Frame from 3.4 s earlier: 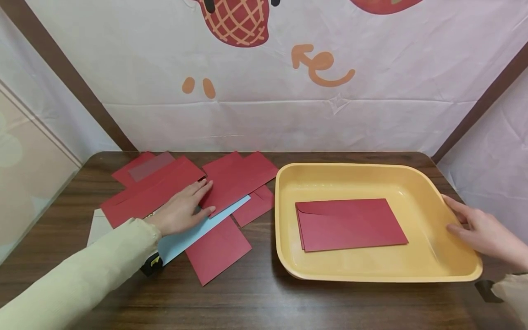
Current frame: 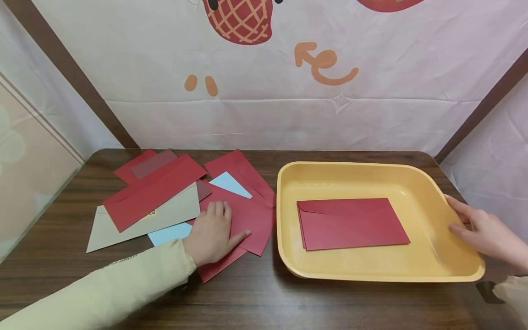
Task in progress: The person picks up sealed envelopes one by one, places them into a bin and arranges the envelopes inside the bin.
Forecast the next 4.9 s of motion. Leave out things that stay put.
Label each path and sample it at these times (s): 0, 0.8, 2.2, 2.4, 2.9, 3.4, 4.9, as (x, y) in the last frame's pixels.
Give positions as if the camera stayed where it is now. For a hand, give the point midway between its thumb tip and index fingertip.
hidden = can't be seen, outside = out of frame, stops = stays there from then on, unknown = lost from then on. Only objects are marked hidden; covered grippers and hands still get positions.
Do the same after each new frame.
red envelope: (237, 216) (234, 216) (230, 219) (229, 219) (228, 219) (227, 219) (214, 201)
left hand: (226, 221) (222, 218) (193, 214) (188, 213) (193, 222) (190, 217) (159, 181)

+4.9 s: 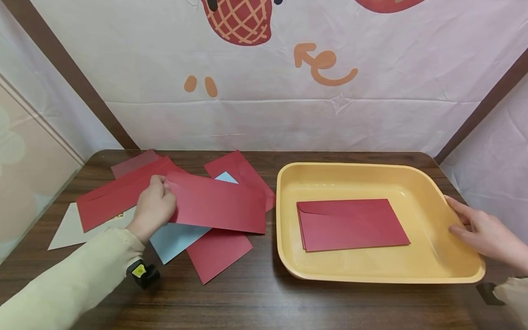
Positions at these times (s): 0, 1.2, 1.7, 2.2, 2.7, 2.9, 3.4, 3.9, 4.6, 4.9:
red envelope: (214, 202) (216, 190) (231, 193) (251, 196) (270, 197) (283, 196) (312, 200) (338, 204) (351, 212) (350, 216)
left hand: (158, 182) (154, 176) (171, 180) (189, 179) (211, 178) (225, 180) (260, 182) (291, 187) (300, 190) (296, 195)

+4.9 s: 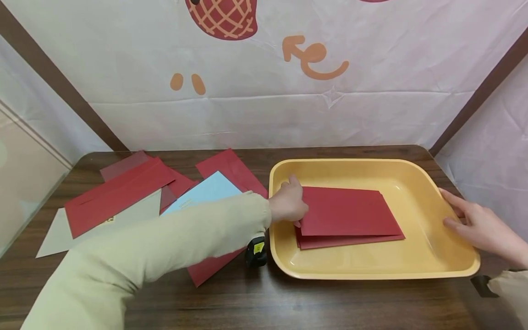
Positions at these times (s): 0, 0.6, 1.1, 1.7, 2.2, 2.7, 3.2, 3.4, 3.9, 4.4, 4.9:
light blue envelope: (199, 194) (199, 194) (199, 194) (199, 194) (199, 194) (199, 194) (187, 214) (189, 213) (196, 213) (204, 213) (208, 213)
left hand: (289, 193) (289, 201) (289, 201) (270, 197) (231, 212) (198, 220) (183, 213) (186, 214) (192, 218) (198, 219) (201, 218)

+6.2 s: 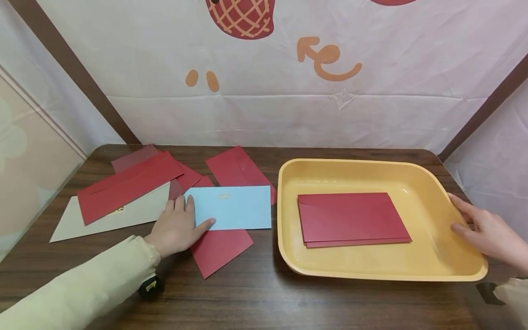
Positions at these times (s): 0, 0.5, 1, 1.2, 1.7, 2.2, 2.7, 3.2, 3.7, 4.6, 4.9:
light blue envelope: (221, 208) (224, 211) (223, 211) (223, 211) (223, 208) (223, 205) (214, 195) (216, 191) (218, 186) (268, 195) (283, 194)
left hand: (191, 211) (190, 212) (185, 207) (182, 204) (177, 193) (168, 184) (156, 175) unknown

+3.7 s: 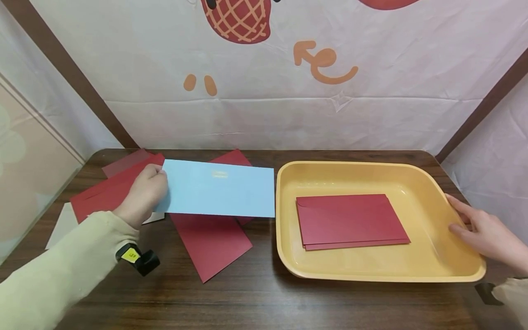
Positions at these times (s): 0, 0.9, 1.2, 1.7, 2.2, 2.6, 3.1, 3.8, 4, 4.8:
light blue envelope: (216, 189) (266, 198) (281, 196) (319, 198) (348, 200) (354, 203) (350, 210) (350, 215) stops
left hand: (153, 170) (208, 180) (225, 181) (264, 180) (296, 184) (302, 186) (289, 185) (293, 199) (294, 200) (285, 176)

